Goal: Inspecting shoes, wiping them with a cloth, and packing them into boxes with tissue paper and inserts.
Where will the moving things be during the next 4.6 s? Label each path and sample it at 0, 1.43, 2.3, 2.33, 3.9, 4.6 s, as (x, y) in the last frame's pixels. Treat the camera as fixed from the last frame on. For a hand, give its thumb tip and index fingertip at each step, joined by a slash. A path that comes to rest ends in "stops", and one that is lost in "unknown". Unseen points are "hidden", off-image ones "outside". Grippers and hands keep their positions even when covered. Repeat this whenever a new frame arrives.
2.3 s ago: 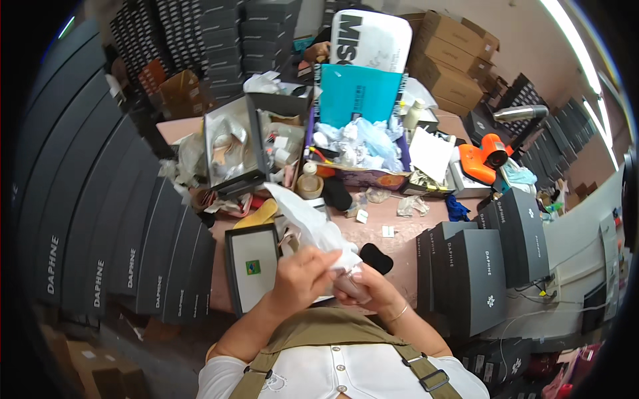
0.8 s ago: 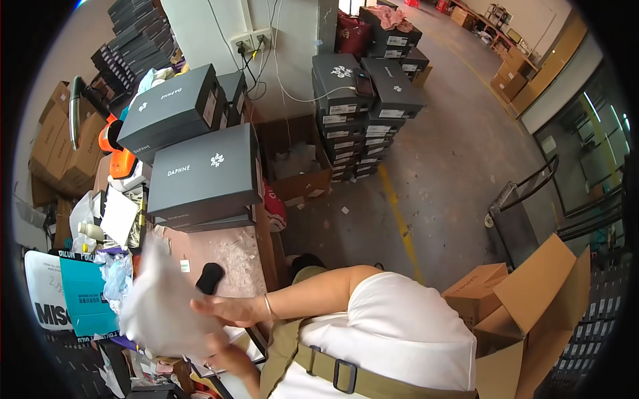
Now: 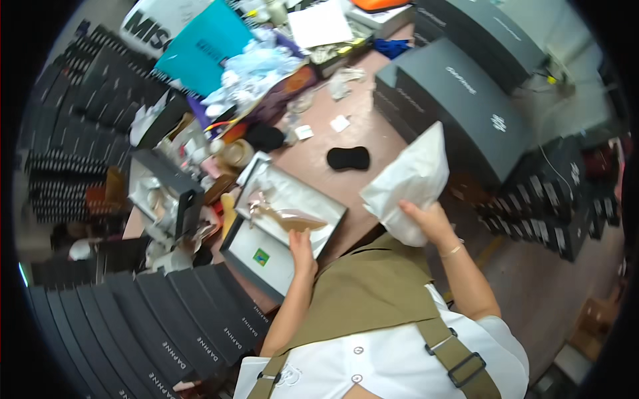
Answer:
shoe wrapped in white bag: (409, 187) (288, 219) (279, 208) stops
pink glitter high-heeled shoe: (287, 215) (214, 263) (252, 252) (253, 249) (268, 223) (248, 249)
white tissue paper: (295, 198) (198, 222) (272, 204) (277, 202) (296, 224) (296, 224)
left hand: (306, 230)/(296, 225) (203, 259)/(205, 255) (246, 250)/(247, 246) (245, 249)/(244, 245) (268, 236)/(285, 215) (265, 238)/(273, 226)
right hand: (402, 203)/(402, 193) (302, 232)/(306, 217) (310, 196)/(305, 189) (311, 200)/(304, 192) (299, 217)/(291, 211) (281, 240)/(270, 223)

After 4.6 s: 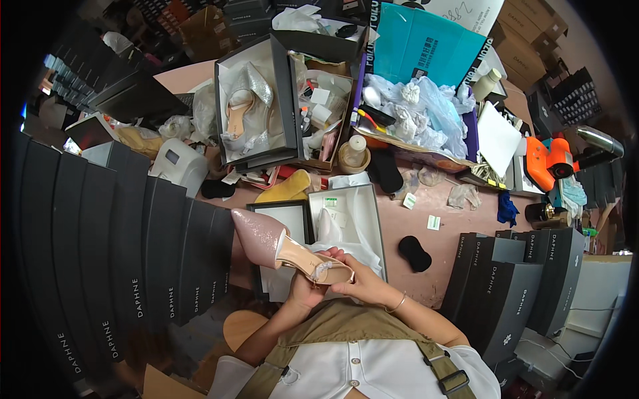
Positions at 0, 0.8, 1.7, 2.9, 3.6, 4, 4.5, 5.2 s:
pink glitter high-heeled shoe: (290, 251) (318, 269) (299, 252) (292, 243) (297, 246) (297, 248) (290, 244) (299, 309)
open shoebox with silver shoes: (257, 103) (257, 103) (257, 103) (263, 102) (287, 65) (273, 71) stops
small pink thread snips: hidden hidden hidden hidden hidden hidden (283, 166) (381, 295)
left hand: (309, 252)/(326, 251) (320, 262)/(332, 262) (308, 274)/(316, 270) (299, 259)/(310, 256) (302, 264)/(312, 261) (305, 265)/(312, 261) (300, 262)/(308, 261) (316, 259)/(331, 269)
right hand: (333, 283)/(332, 255) (352, 278)/(350, 271) (325, 280)/(323, 272) (287, 130)/(309, 109) (318, 53)/(322, 50) (261, 158)/(263, 158) (291, 161)/(304, 164) (385, 285)/(376, 279)

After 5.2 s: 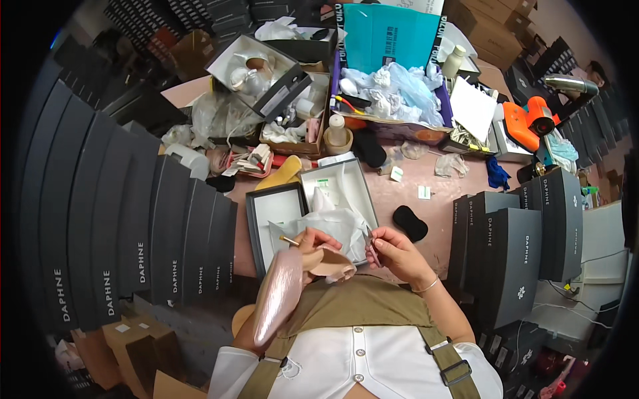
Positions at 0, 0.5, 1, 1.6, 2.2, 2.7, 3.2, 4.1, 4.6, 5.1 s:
pink glitter high-heeled shoe: (298, 277) (316, 229) (325, 230) (345, 238) (313, 216) (303, 212) (355, 225) (352, 229) (337, 237) (337, 235)
small pink thread snips: (372, 246) (353, 256) (356, 259) (366, 265) (434, 203) (413, 179) stops
left hand: (309, 224)/(324, 235) (316, 245)/(332, 246) (319, 247)/(336, 247) (330, 250)/(342, 250) (341, 234)/(351, 247) (325, 240)/(345, 235) (319, 221)/(331, 211) (339, 246)/(324, 215) (296, 233)/(308, 228) (297, 230)/(308, 228)
right hand: (377, 240)/(367, 237) (361, 264)/(360, 249) (364, 267)/(363, 255) (371, 273)/(372, 261) (430, 209)/(438, 198) (343, 272)/(339, 236) (415, 237)/(385, 235) (403, 234)/(381, 240) (393, 239)/(363, 242) (393, 233)/(366, 236)

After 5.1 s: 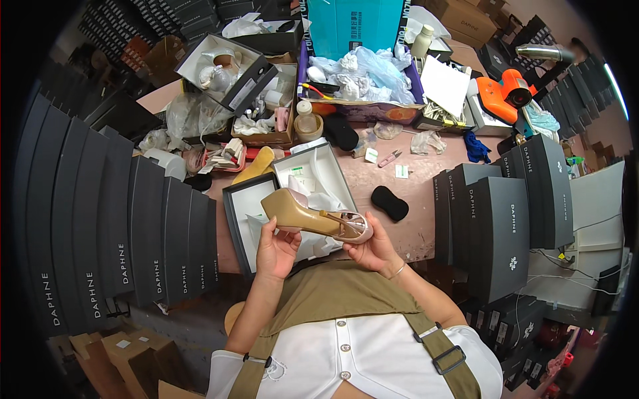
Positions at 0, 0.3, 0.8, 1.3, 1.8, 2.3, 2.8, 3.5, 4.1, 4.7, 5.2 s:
pink glitter high-heeled shoe: (313, 218) (313, 217) (313, 213) (310, 211) (287, 216) (292, 216) (309, 210) (359, 237) (344, 248) (326, 224) (345, 229)
white tissue paper: (316, 242) (316, 242) (316, 242) (316, 242) (316, 242) (316, 242) (316, 242) (316, 242) (316, 242) (264, 214) (277, 203)
left hand: (271, 217)/(282, 215) (273, 216)/(283, 215) (272, 214)/(285, 214) (270, 213)/(284, 211) (315, 220)/(325, 212) (323, 231)/(329, 230) (329, 235)/(342, 234) (348, 275)/(355, 233) (332, 270)/(331, 239) (264, 210)/(263, 200) (354, 245)/(361, 226)
right hand: (370, 211)/(343, 217) (369, 209)/(343, 215) (367, 205)/(342, 211) (367, 206)/(344, 212) (349, 238)/(336, 239) (337, 249)/(340, 239) (366, 229)/(351, 218) (344, 278)/(327, 268) (335, 271)/(319, 264) (306, 260)/(306, 234) (450, 240)/(443, 232)

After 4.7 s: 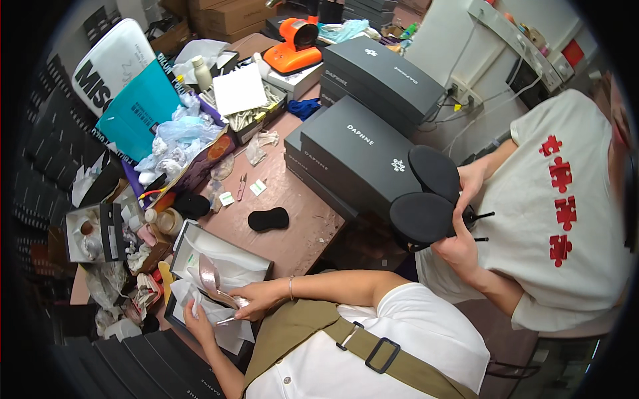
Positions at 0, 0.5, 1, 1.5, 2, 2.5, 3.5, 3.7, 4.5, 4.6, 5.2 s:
pink glitter high-heeled shoe: (218, 287) (232, 278) stops
white tissue paper: (202, 310) (196, 297) stops
black high-heeled sandal: (425, 219) (425, 219) (427, 225) (423, 217) (372, 215) (281, 237) (164, 283) (196, 263) (148, 246) (152, 247) (148, 294)
black high-heeled sandal: (438, 176) (438, 176) (438, 176) (438, 176) (438, 176) (380, 183) (224, 270) stops
round yellowish wiping pad: (223, 168) (223, 168) (223, 168) (223, 168) (223, 168) (223, 168) (223, 168) (223, 168) (215, 178) (213, 190) (193, 263)
left hand: (199, 308)/(192, 301) (252, 282)/(244, 265) (390, 256)/(388, 234) (382, 234)/(383, 227) (330, 210)/(342, 209) (264, 217)/(276, 210) (215, 302)/(226, 293) (242, 287)/(260, 283) (217, 280)/(219, 259) (220, 281)/(221, 260) (207, 285)/(210, 272)
right hand: (241, 319)/(229, 300) (330, 202)/(318, 202) (391, 204)/(363, 196) (393, 234)/(379, 226) (466, 224)/(423, 210) (454, 217)/(433, 193) (280, 246)/(285, 255) (247, 225)/(242, 228) (219, 173)/(220, 169) (217, 182)/(218, 177) (211, 264)/(196, 262)

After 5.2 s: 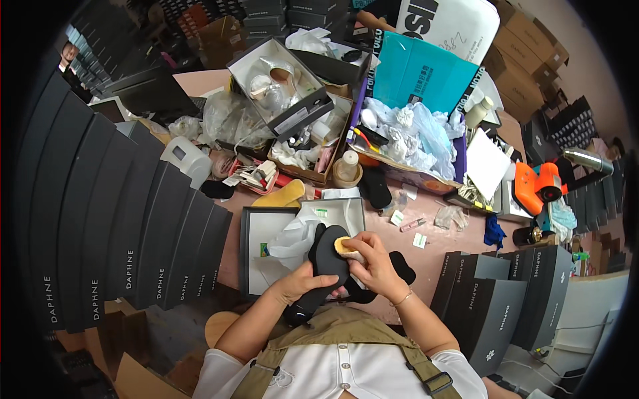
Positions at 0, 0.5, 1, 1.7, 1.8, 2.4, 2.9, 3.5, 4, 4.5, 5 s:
black high-heeled sandal: (324, 268) (318, 230) (314, 236) (315, 271) (316, 279) (324, 292) (321, 297) (326, 295) (318, 294) stops
round yellowish wiping pad: (346, 247) (351, 158) (421, 171) (362, 160) (373, 205) (341, 287) (326, 282) (333, 255) (335, 278) (312, 284) (307, 296)
small clear bottle with white cap: (347, 167) (344, 169) (376, 164) (350, 169) stops
left hand: (336, 276)/(344, 265) (324, 221)/(341, 218) (320, 229)/(333, 234) (327, 285)/(339, 270) (328, 288)/(338, 275) (339, 306)/(344, 292) (334, 316)/(337, 305) (335, 318)/(338, 304) (327, 315)/(330, 297) (328, 318)/(332, 295) (325, 321)/(331, 302)
right hand: (353, 263)/(346, 247) (353, 171)/(347, 152) (410, 168)/(417, 159) (363, 167)/(366, 155) (370, 195)/(373, 189) (337, 300)/(340, 292) (326, 296)/(329, 292) (325, 274)/(329, 271) (330, 306)/(334, 302) (318, 291)/(322, 286) (315, 291)/(320, 286)

